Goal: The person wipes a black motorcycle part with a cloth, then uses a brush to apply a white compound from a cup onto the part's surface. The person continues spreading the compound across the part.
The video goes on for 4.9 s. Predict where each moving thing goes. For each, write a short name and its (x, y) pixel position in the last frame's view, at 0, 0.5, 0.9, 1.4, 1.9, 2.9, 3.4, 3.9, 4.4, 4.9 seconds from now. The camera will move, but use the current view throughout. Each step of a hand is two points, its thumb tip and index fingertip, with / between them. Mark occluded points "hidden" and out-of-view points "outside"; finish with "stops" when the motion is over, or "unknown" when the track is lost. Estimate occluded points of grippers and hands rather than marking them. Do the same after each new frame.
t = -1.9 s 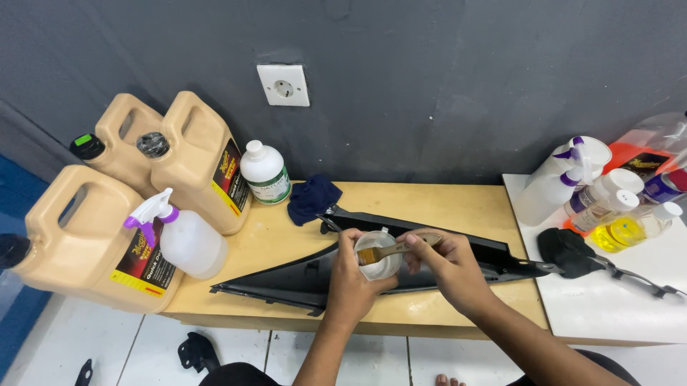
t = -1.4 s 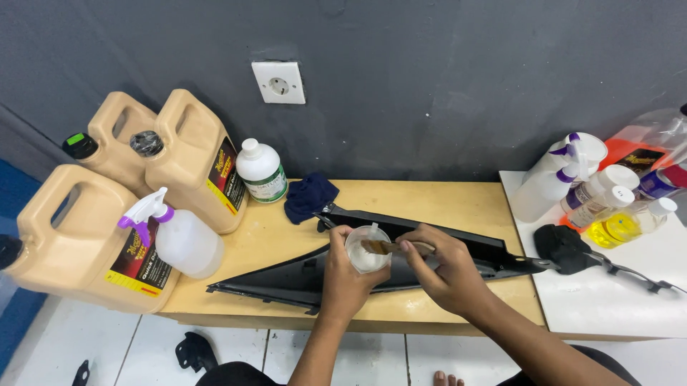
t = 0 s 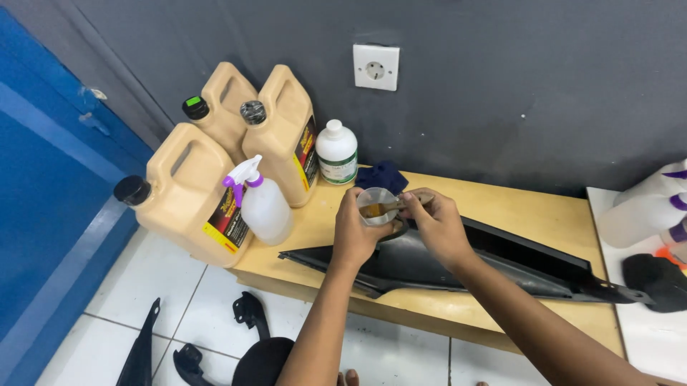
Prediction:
small clear plastic cup: (377, 207) (345, 209) (344, 212) (350, 220) stops
small wooden-handled paintbrush: (393, 206) (357, 207) (357, 206) (409, 200) (512, 259) (486, 260) (516, 259) (501, 261) (550, 264) (516, 266)
left hand: (399, 221)/(368, 195) (360, 224)/(334, 202) (358, 229)/(330, 199) (380, 254)/(349, 183) (421, 306)/(396, 234) (416, 302)/(392, 239) (417, 304)/(391, 240) (418, 305)/(391, 241) (423, 304)/(391, 241) (426, 305)/(390, 241)
right hand: (406, 193)/(396, 197) (363, 197)/(358, 202) (365, 197)/(360, 203) (428, 188)/(417, 194) (525, 250)/(516, 257) (489, 269)/(486, 265) (522, 256)/(519, 260) (506, 263)/(501, 259) (551, 264)/(547, 264) (522, 265)/(514, 263)

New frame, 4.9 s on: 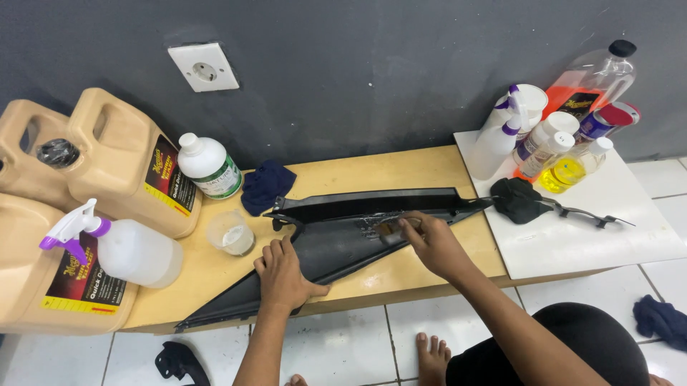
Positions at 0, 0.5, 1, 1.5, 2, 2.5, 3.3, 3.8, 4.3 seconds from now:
small wooden-handled paintbrush: (398, 226) (423, 214) (397, 230) (421, 216) (402, 227) (434, 212) (450, 206) (397, 236) (433, 215)
right hand: (401, 224)/(398, 223) (423, 218)/(425, 217) (401, 228)/(399, 227) (424, 220)/(424, 218) (405, 226)/(404, 230) (434, 217)/(435, 216) (449, 203)/(451, 216) (400, 230)/(398, 242) (433, 215)/(438, 223)

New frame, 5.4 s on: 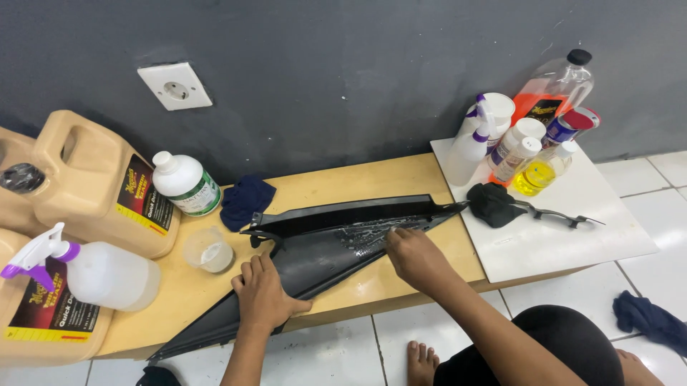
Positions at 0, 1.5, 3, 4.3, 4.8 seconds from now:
small wooden-handled paintbrush: (389, 235) (451, 205) (461, 198) (413, 216) (378, 226)
right hand: (384, 244)/(396, 254) (458, 197)/(452, 204) (468, 196)/(462, 199) (409, 218)/(411, 219) (381, 225)/(381, 225)

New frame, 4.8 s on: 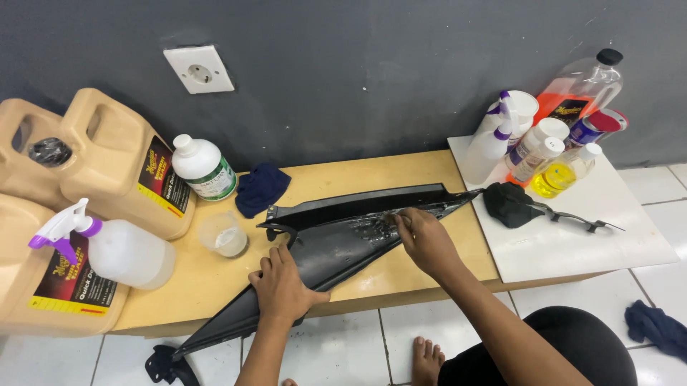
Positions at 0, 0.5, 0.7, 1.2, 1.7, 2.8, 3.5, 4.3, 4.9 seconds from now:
small wooden-handled paintbrush: (394, 221) (354, 236) (366, 227) (344, 231) (364, 225) (364, 219) (327, 237) (307, 239) (341, 228)
right hand: (397, 220)/(396, 221) (361, 236)/(355, 233) (374, 223)/(370, 234) (349, 242)/(348, 238) (368, 225)/(366, 224) (369, 216)/(366, 217) (331, 240)/(325, 237) (310, 252)/(310, 249) (345, 223)/(343, 227)

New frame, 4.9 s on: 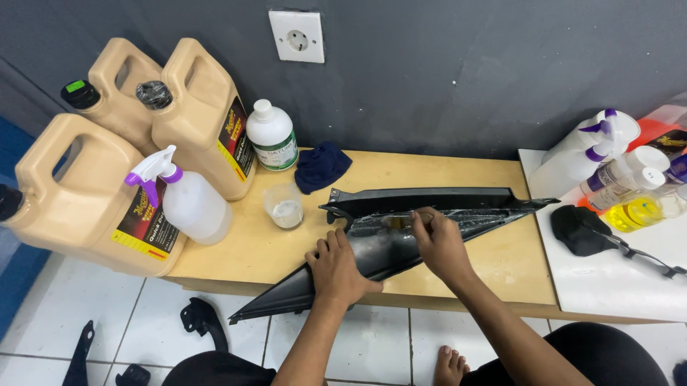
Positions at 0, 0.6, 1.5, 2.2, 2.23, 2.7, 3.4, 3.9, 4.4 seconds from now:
small wooden-handled paintbrush: (407, 221) (378, 240) (372, 245) (383, 247) (382, 253) (416, 236) (396, 252) (418, 244) (415, 249)
left hand: (377, 279)/(341, 229) (350, 255)/(341, 226) (349, 255)/(341, 226) (368, 280)/(339, 229) (366, 278)/(339, 228) (383, 286)/(339, 232) stops
right hand: (414, 217)/(409, 220) (385, 238)/(377, 241) (378, 243)/(370, 240) (385, 251)/(380, 251) (383, 251)/(378, 250) (418, 228)/(422, 243) (402, 243)/(399, 254) (417, 247)/(418, 251) (419, 238)/(424, 251)

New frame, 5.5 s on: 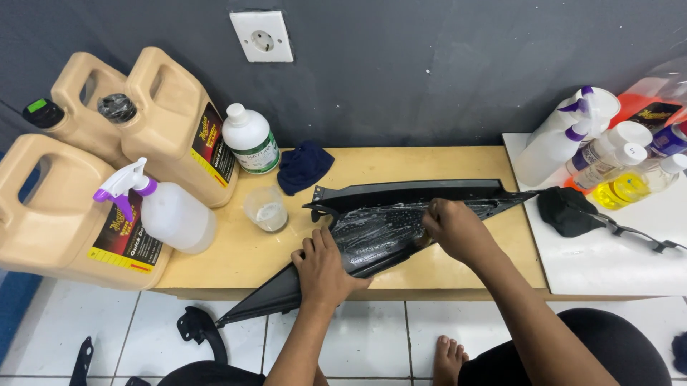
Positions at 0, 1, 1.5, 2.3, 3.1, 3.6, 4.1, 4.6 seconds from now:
small wooden-handled paintbrush: (428, 227) (435, 219) (421, 233) (379, 248) (373, 250) (354, 260) (328, 279) (366, 256)
left hand: (375, 281)/(325, 231) (383, 280)/(326, 230) (382, 281)/(326, 230) (371, 281)/(324, 225) (247, 330)/(243, 305) (248, 322)/(242, 294) (252, 322)/(246, 298) (249, 318)/(244, 305)
right hand: (415, 219)/(430, 236) (426, 220)/(439, 230) (406, 221)/(420, 237) (373, 238)/(384, 254) (366, 248)/(371, 252) (361, 244)/(361, 261) (326, 271)/(326, 277) (365, 245)/(376, 265)

